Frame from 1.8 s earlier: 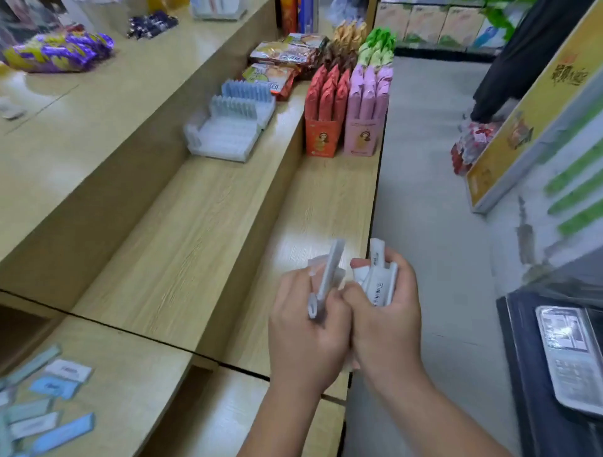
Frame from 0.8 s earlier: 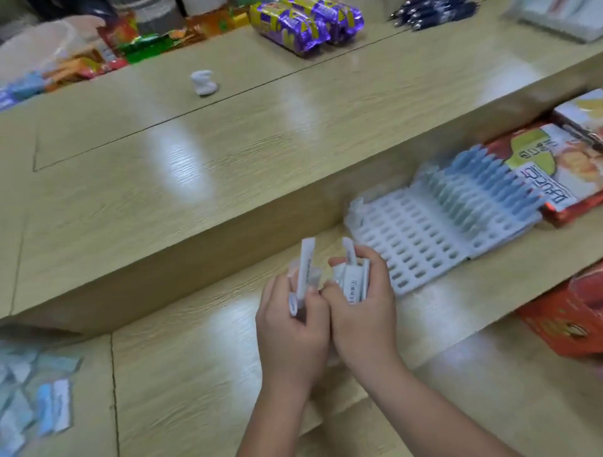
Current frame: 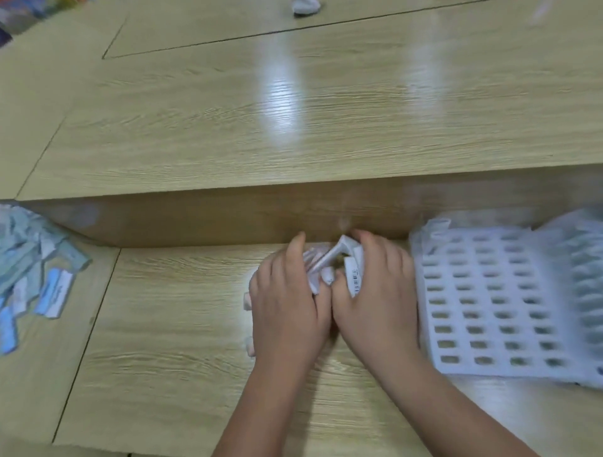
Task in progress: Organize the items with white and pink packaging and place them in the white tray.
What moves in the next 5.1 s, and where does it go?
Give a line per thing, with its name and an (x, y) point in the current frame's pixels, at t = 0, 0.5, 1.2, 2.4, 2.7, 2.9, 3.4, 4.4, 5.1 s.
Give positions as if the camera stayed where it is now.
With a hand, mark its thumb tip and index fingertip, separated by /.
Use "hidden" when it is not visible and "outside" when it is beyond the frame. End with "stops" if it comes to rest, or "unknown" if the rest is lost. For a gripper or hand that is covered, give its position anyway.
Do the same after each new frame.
white slotted tray: (490, 300) (490, 300) (490, 300) (490, 300) (490, 300) (490, 300) (490, 300) (477, 310) (479, 310)
white packet: hidden hidden (279, 274) (433, 261) (450, 267) (445, 266) (442, 264) (434, 268) (434, 268)
white packet: hidden hidden (310, 281) (434, 259) (427, 255) stops
white packet: hidden hidden hidden hidden hidden hidden (360, 290) (324, 283) (289, 279)
white packet: hidden hidden hidden hidden hidden hidden (398, 303) hidden (368, 279)
left hand: (324, 270)/(302, 238) (310, 280)/(305, 239) (271, 280)/(268, 272) (431, 269)/(441, 263) (438, 272)/(453, 259) (428, 276)/(436, 251) (320, 297)/(315, 280) (332, 291)/(324, 283) (277, 280)/(298, 271)
right hand: (334, 271)/(353, 236) (360, 266)/(365, 238) (317, 280)/(318, 266) (439, 269)/(436, 265) (459, 284)/(451, 270) (451, 275)/(441, 267) (455, 266)/(464, 274) (358, 288)/(364, 280) (357, 286)/(359, 292)

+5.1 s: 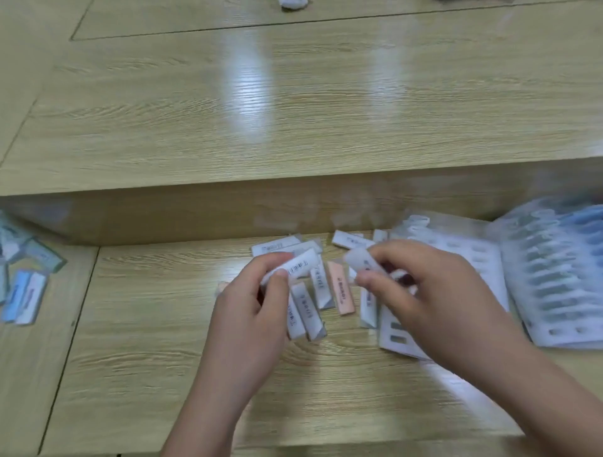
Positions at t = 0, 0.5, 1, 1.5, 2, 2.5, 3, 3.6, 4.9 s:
white packet: (291, 269) (400, 274) (407, 271) (412, 286) (428, 279) hidden hidden hidden hidden
white packet: (366, 265) (453, 269) (424, 265) (414, 272) (423, 264) hidden hidden hidden (426, 264)
white packet: hidden (290, 305) (290, 305) (290, 305) (290, 305) (290, 305) (279, 283) (394, 287) (431, 309)
white packet: hidden hidden (320, 273) (320, 273) (320, 273) (320, 273) (313, 262) (490, 284) hidden
white packet: (246, 315) (246, 315) (246, 315) (246, 315) (246, 315) (257, 315) (249, 308) (241, 300) (241, 300)
left hand: (279, 270)/(300, 260) (410, 282)/(405, 280) (414, 276)/(416, 271) (406, 292)/(408, 280) (425, 287)/(423, 265) (297, 314)/(272, 309) (285, 287)/(271, 297) (400, 303)/(401, 295) (424, 310)/(421, 295)
right hand: (361, 271)/(359, 277) (454, 279)/(472, 272) (424, 272)/(424, 260) (415, 283)/(420, 272) (444, 276)/(431, 258) (312, 292)/(321, 276) (308, 271)/(321, 265) (492, 299)/(501, 270) (448, 293)/(437, 273)

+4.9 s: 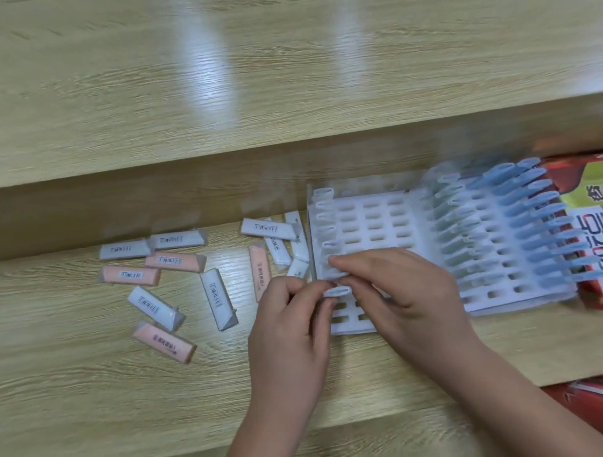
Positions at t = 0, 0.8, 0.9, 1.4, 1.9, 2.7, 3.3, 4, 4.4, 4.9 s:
pink packet: (164, 341) (164, 341) (164, 341) (164, 341) (164, 341) (164, 341) (164, 341) (164, 341) (130, 322) (273, 250)
pink packet: (260, 271) (260, 271) (260, 271) (260, 271) (260, 271) (260, 271) (260, 271) (260, 271) (203, 276) (464, 184)
white packet: (219, 299) (219, 299) (219, 299) (219, 299) (186, 292) (314, 309) (342, 319) stops
white packet: (297, 271) (297, 271) (297, 271) (244, 278) (234, 289) (365, 289) (344, 298) (338, 306) stops
left hand: (328, 294)/(329, 277) (222, 306)/(210, 312) (216, 308)/(196, 308) (216, 306)/(196, 310) (193, 305)/(182, 318) (309, 318)/(322, 292) (334, 325)/(335, 312) (129, 328)/(95, 349) (130, 324)/(118, 342) (294, 251)/(279, 251)
right hand: (349, 273)/(336, 254) (281, 324)/(273, 293) (257, 342)/(272, 294) (235, 334)/(238, 301) (238, 301)/(246, 299) (383, 283)/(373, 260) (349, 303)/(351, 292) (189, 290)/(207, 257) (199, 277)/(206, 275) (447, 199)/(460, 199)

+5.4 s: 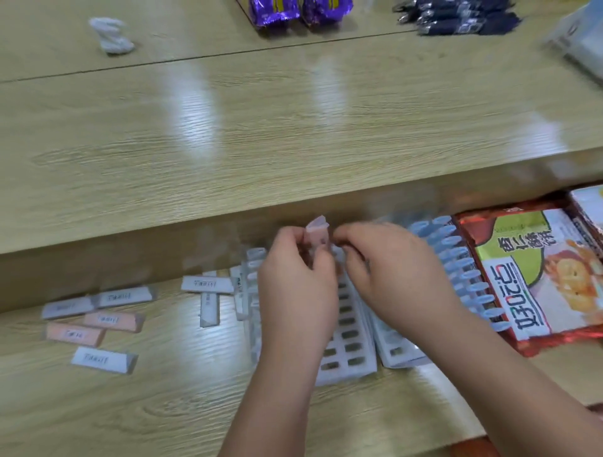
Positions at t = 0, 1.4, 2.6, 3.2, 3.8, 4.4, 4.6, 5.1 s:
pink packet: (318, 234) (323, 247) (334, 258) (338, 254) stops
pink packet: (74, 334) (74, 334) (74, 334) (74, 334) (56, 316) (274, 302) (311, 286) (332, 267)
pink packet: (112, 320) (112, 320) (112, 320) (112, 320) (118, 303) (356, 255) (349, 260) (345, 262)
left hand: (321, 230)/(324, 240) (309, 257)/(323, 251) (322, 268)/(326, 247) (45, 345)/(24, 333) (31, 330)/(43, 333) (272, 281)/(266, 281) (301, 275)/(310, 276) (329, 270)/(331, 276)
right hand: (346, 253)/(331, 242) (335, 234)/(327, 226) (343, 252)/(336, 246) (106, 328)/(121, 312) (130, 303)/(123, 297) (375, 244)/(379, 229) (370, 255)/(367, 244) (354, 261)/(351, 257)

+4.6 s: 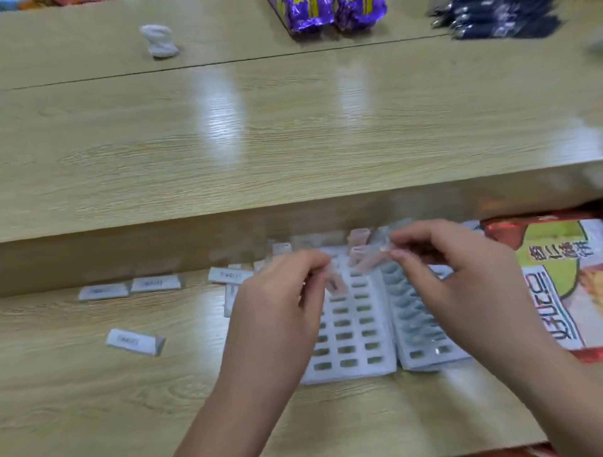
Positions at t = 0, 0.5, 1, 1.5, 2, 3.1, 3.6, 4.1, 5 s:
pink packet: (334, 282) (356, 265) (357, 272) (357, 278) stops
pink packet: (373, 259) (368, 262) (363, 264) (357, 266) stops
white packet: (135, 342) (135, 342) (135, 342) (144, 340) (117, 324) (297, 247) (301, 251) (306, 262) (297, 257)
white packet: (231, 276) (231, 276) (231, 276) (217, 276) (175, 297) (316, 242) (313, 242) stops
white packet: (231, 299) (231, 299) (231, 299) (231, 299) (231, 299) (231, 299) (231, 299) (231, 299) (196, 313)
left hand: (326, 270)/(335, 271) (353, 268)/(355, 273) (344, 294)/(361, 272) (127, 360)/(125, 326) (108, 331)/(107, 325) (297, 253)/(295, 247) (298, 254)/(300, 249) (251, 273)/(257, 253) (153, 325)/(146, 317)
right hand: (394, 255)/(392, 243) (378, 261)/(375, 257) (399, 269)/(369, 247) (226, 290)/(220, 280) (175, 302)/(166, 282) (320, 238)/(312, 228) (309, 258)/(300, 234) (319, 256)/(315, 245) (155, 293)/(146, 273)

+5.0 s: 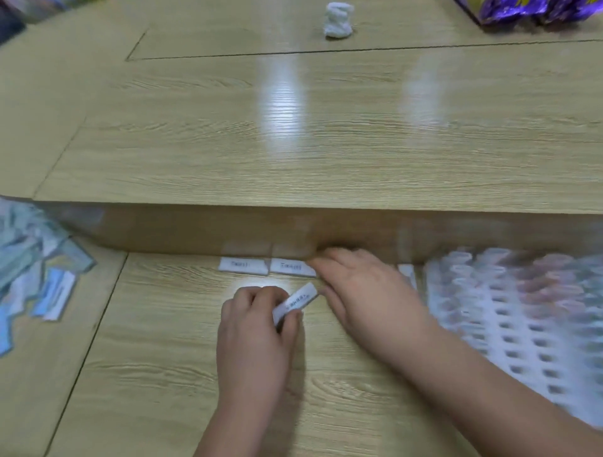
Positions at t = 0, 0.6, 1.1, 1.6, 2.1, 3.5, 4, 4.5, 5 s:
white packet: (295, 302) (245, 297) (491, 289) (518, 294) (491, 285) (496, 300) (496, 300) hidden hidden
white packet: (293, 268) (312, 290) (546, 261) (510, 281) (492, 272) (494, 287) stops
white packet: (243, 266) (243, 266) (243, 266) (243, 266) (243, 266) (263, 299) (286, 312) (516, 315) (501, 324)
white packet: (408, 275) (408, 275) (408, 275) hidden hidden (311, 301) (379, 324) (519, 307) (495, 302)
left hand: (293, 310)/(288, 301) (233, 300)/(220, 283) (480, 287)/(483, 267) (507, 304)/(523, 290) (498, 314)/(502, 306) (252, 322)/(240, 295) (285, 329)/(293, 323) (540, 341)/(541, 329) (497, 339)/(529, 340)
right hand: (316, 280)/(304, 257) (320, 294)/(313, 286) (580, 260)/(597, 229) (529, 286)/(537, 277) (521, 297)/(499, 281) (300, 323)/(321, 308) (389, 329)/(379, 313) (559, 318)/(556, 305) (540, 330)/(520, 305)

